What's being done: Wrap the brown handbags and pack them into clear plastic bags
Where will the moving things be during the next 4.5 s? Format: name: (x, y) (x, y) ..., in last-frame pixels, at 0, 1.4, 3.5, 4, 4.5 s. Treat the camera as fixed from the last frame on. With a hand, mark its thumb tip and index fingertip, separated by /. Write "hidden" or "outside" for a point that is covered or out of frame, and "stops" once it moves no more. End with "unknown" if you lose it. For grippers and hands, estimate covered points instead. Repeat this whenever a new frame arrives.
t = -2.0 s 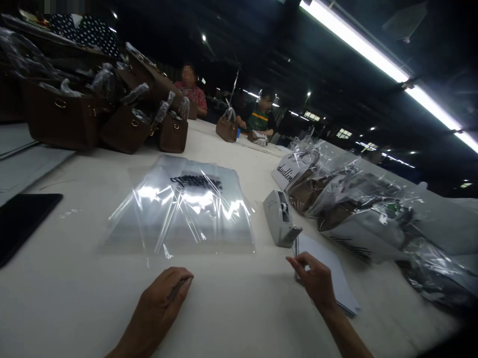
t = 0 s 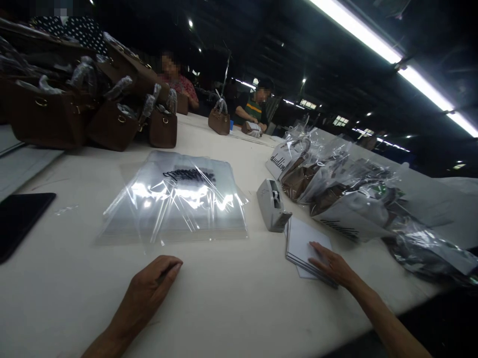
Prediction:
stack of white cards: (310, 249) (284, 231) stops
left hand: (180, 269)/(181, 267) (181, 231)/(180, 222) (173, 231)/(177, 229) (179, 211)/(178, 212) (174, 194)/(179, 190)

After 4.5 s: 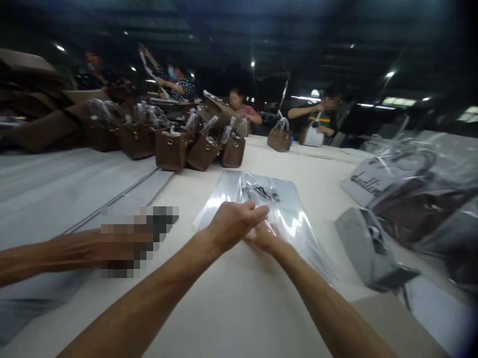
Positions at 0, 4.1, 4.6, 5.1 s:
clear plastic bag with black lettering: (261, 214) (244, 224) (258, 220) (258, 220)
brown handbag with white foam wrap: hidden hidden (328, 286) outside
left hand: (257, 217)/(261, 213) (247, 242)/(251, 244) (223, 260)/(238, 239) (241, 269)/(239, 249)

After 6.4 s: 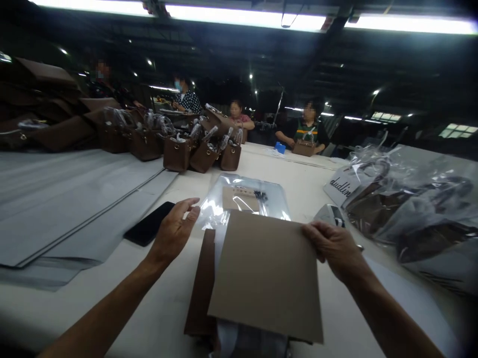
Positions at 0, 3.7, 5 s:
white and tan cardboard sheet: (267, 273) (253, 243) (253, 248)
left hand: (201, 210)/(202, 201) (216, 241)/(227, 234) (209, 198)/(212, 196)
right hand: (312, 229)/(311, 240) (265, 230)/(262, 220) (298, 228)/(298, 226)

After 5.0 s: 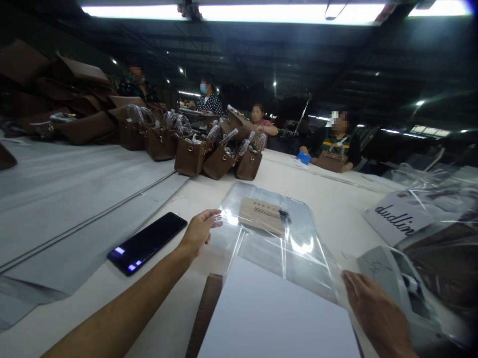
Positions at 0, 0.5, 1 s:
clear plastic bag with black lettering: (269, 239) (259, 222) (265, 236)
tan cardboard insert: (261, 217) (248, 218) (255, 224)
left hand: (216, 217)/(221, 214) (229, 239)/(231, 233) (236, 226)/(243, 224)

